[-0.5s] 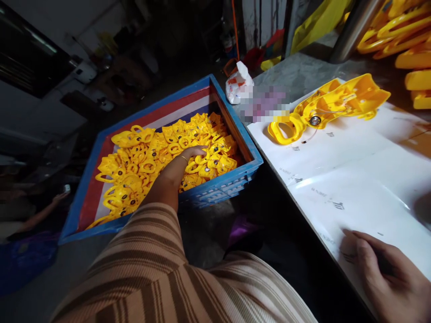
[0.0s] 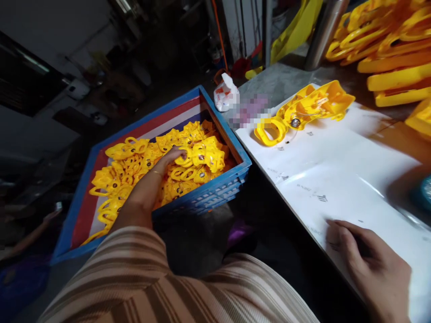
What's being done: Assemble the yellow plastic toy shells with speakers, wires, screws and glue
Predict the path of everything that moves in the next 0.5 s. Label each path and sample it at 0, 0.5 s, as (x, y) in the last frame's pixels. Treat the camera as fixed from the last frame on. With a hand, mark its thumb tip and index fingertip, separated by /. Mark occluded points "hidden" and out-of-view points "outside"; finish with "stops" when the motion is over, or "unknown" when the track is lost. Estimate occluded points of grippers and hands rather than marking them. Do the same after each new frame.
right hand: (334, 225)/(330, 221) (344, 235)/(332, 227)

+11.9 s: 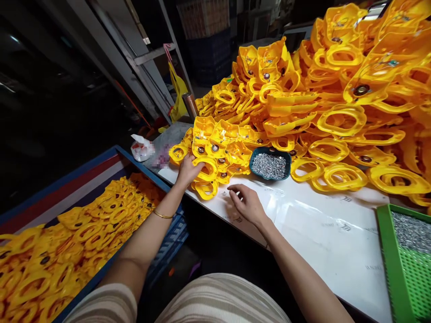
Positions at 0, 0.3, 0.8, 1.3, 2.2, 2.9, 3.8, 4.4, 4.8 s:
third bunch of yellow toy shells: (214, 151) (215, 153) (217, 152) (217, 173) stops
yellow toy shell with loop handle: hidden hidden hidden (208, 155) (272, 227) (276, 223) stops
yellow toy shell with loop handle: hidden hidden hidden (210, 149) (327, 251) (325, 255) (335, 257) stops
small round speaker with wires: hidden hidden hidden hidden (318, 247) (319, 254) (331, 262) (329, 255) (332, 260)
left hand: (203, 163)/(203, 158) (201, 169)/(193, 153) (208, 172)/(206, 160) (203, 176)/(201, 170) (258, 250)/(264, 245) (283, 246)/(288, 243) (319, 259)/(321, 249) (330, 256)/(318, 253) (317, 254)/(316, 244)
right hand: (230, 191)/(226, 191) (214, 176)/(217, 175) (218, 180)/(220, 172) (213, 180)/(213, 171) (322, 292)/(323, 269) (320, 259)/(319, 260) (340, 254)/(335, 265) (329, 264)/(335, 253) (334, 268)/(333, 258)

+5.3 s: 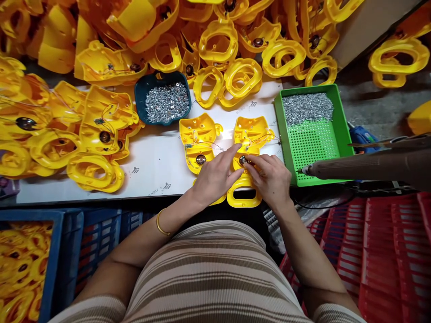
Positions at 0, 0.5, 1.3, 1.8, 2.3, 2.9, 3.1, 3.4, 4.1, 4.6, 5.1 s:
yellow toy shell with loop handle: (248, 157) (247, 157) (246, 161) (250, 159) (247, 162) (244, 155) (244, 155) (244, 155) (247, 150) (238, 149) (238, 149)
left hand: (238, 168)/(240, 145) (239, 163)/(238, 140) (266, 146)/(274, 134) (261, 152)/(254, 151) (256, 154)/(250, 157) (242, 173)/(246, 163) (243, 205)/(246, 188) (235, 200)/(239, 194) (239, 200)/(238, 194) (200, 173)/(203, 167) (201, 161)/(200, 164)
right hand: (245, 163)/(245, 156) (247, 162)/(245, 156) (256, 172)/(249, 167) (274, 174)/(278, 157) (255, 166)/(249, 168) (253, 166)/(257, 165) (251, 168)/(252, 166) (247, 169)/(246, 167) (251, 185)/(243, 169) (238, 168)/(232, 158) (211, 157)/(209, 156)

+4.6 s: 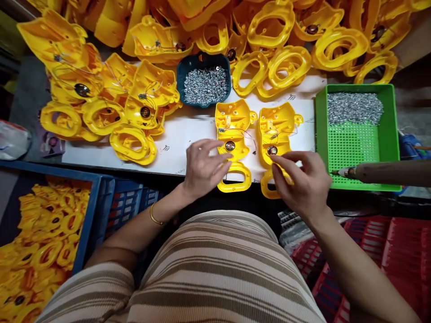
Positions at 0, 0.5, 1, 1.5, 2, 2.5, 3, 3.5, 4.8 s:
left hand: (231, 162)/(234, 158) (232, 151)/(229, 154) (231, 136)/(230, 144) (226, 141)/(228, 137) (227, 149)/(220, 120) (220, 155)/(223, 128) (222, 152)/(227, 128) (222, 154)/(223, 129) (223, 149)/(224, 152)
right hand: (273, 163)/(267, 153) (242, 149)/(239, 148) (240, 148)/(243, 136) (237, 146)/(238, 140) (235, 146)/(236, 143) (234, 151)/(234, 148) (238, 153)/(235, 153) (252, 160)/(254, 161) (232, 153)/(235, 153)

